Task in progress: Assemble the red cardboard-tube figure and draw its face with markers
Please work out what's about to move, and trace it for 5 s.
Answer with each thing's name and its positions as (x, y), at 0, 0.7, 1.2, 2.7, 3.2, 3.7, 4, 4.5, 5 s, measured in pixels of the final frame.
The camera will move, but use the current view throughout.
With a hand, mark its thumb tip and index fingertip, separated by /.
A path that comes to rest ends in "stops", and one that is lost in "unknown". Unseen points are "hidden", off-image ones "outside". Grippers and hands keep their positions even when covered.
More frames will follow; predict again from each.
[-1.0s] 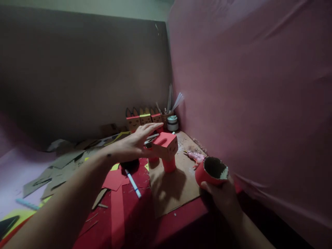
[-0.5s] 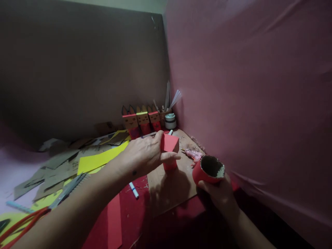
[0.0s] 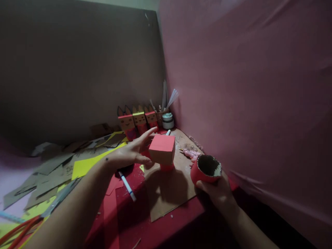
cardboard box head on red tube: (163, 149) (173, 149) (161, 147) (153, 150) (155, 153) (156, 153) (156, 154) (156, 152) (155, 148)
long red cardboard tube: (205, 171) (202, 169) (191, 165) (189, 164) (189, 166) (187, 165) (186, 165) (185, 164) (181, 154)
left hand: (153, 163)/(158, 129) (178, 168)/(169, 153) (169, 164)/(160, 152) (166, 169)/(161, 165) (168, 170)/(162, 161) (168, 171)/(162, 160) (168, 171)/(163, 160) (169, 170)/(164, 161) (165, 169)/(165, 160)
right hand: (194, 180)/(197, 160) (190, 179)/(192, 160) (186, 174)/(189, 148) (196, 166)/(191, 150) (189, 165)/(189, 155) (187, 164)/(187, 155) (186, 164)/(186, 156) (184, 161)/(184, 155) (178, 157)/(184, 142)

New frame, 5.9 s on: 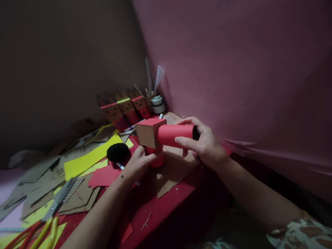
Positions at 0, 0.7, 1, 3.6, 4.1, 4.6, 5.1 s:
cardboard box head on red tube: (149, 134) (140, 144) (142, 143) hidden hidden (166, 138) (157, 136)
long red cardboard tube: (177, 136) (172, 167) (175, 166) (167, 159) (147, 154) (133, 150) (151, 107)
right hand: (173, 140)/(179, 129) (173, 181)/(171, 156) (176, 180)/(175, 155) (173, 188)/(177, 148) (186, 145)/(181, 130) (169, 146)/(157, 144) (167, 119)/(141, 130)

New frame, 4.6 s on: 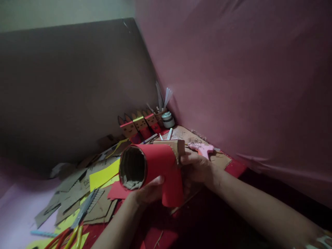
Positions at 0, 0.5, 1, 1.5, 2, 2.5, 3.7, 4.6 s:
cardboard box head on red tube: (175, 154) (167, 151) (158, 151) (161, 154) (163, 155) (162, 153) (163, 143) (170, 144)
long red cardboard tube: (147, 165) (161, 126) (137, 143) (140, 146) (142, 146) (142, 145) (136, 163) (142, 147)
left hand: (167, 174)/(182, 180) (120, 146)/(116, 130) (141, 151)/(128, 126) (146, 152)/(135, 133) (146, 152)/(137, 132) (147, 152)/(138, 131) (131, 178)/(122, 144) (73, 133)/(75, 125)
right hand: (178, 161)/(167, 159) (175, 137)/(154, 146) (159, 145)/(150, 155) (161, 147)/(153, 154) (162, 149)/(154, 155) (163, 147)/(155, 156) (164, 159)/(160, 146) (169, 146)/(167, 136)

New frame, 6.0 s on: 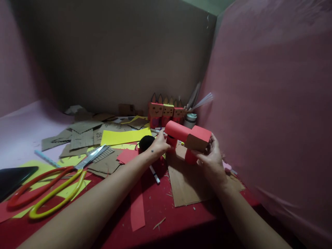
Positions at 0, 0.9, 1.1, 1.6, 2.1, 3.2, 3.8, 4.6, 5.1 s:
cardboard box head on red tube: (199, 140) (199, 140) (199, 139) (198, 138) (197, 138) (196, 137) (195, 137) (192, 136) (183, 133)
long red cardboard tube: (177, 131) (178, 130) (177, 130) (176, 130) (176, 129) (174, 129) (174, 129) (171, 130) (165, 138)
short red cardboard tube: hidden hidden (172, 142) (171, 142) (171, 142) (171, 144) (153, 137) (145, 133) (140, 131)
right hand: (191, 149)/(206, 131) (191, 153)/(200, 137) (192, 155)/(196, 144) (192, 156)/(196, 146) (189, 157)/(195, 149) (188, 155)/(192, 146) (187, 156)/(191, 147) (187, 155)/(190, 146) (188, 152)/(190, 142)

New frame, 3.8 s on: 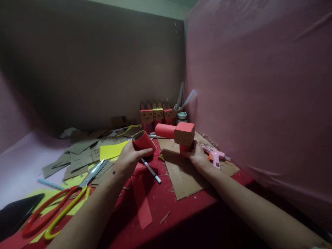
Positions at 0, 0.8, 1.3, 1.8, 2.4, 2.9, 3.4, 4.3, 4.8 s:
cardboard box head on red tube: (185, 134) (181, 134) (173, 133) (170, 138) (150, 151) stops
long red cardboard tube: (165, 131) (163, 133) (158, 141) (155, 142) stops
short red cardboard tube: (144, 142) (136, 140) (132, 139) (138, 140) (146, 141) (156, 150) (163, 148) (148, 169) (148, 172)
left hand: (156, 150)/(150, 146) (147, 143)/(142, 142) (144, 143)/(140, 141) (150, 146)/(142, 139) (156, 152)/(149, 135) (163, 166)/(164, 138) (113, 168)/(116, 152) unknown
right hand: (182, 152)/(185, 144) (182, 152)/(184, 143) (182, 149)/(183, 139) (180, 152)/(180, 142) (187, 155)/(184, 148) (150, 166)/(150, 133) (150, 158)/(154, 142) (135, 182)/(139, 173) (135, 186)/(139, 181)

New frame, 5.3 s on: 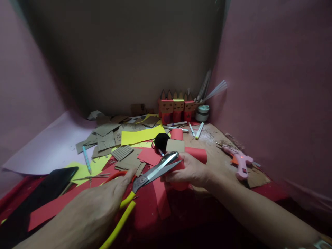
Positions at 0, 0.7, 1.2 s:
right hand: (162, 183)/(164, 177) (163, 181)/(164, 173) (161, 185)/(163, 169)

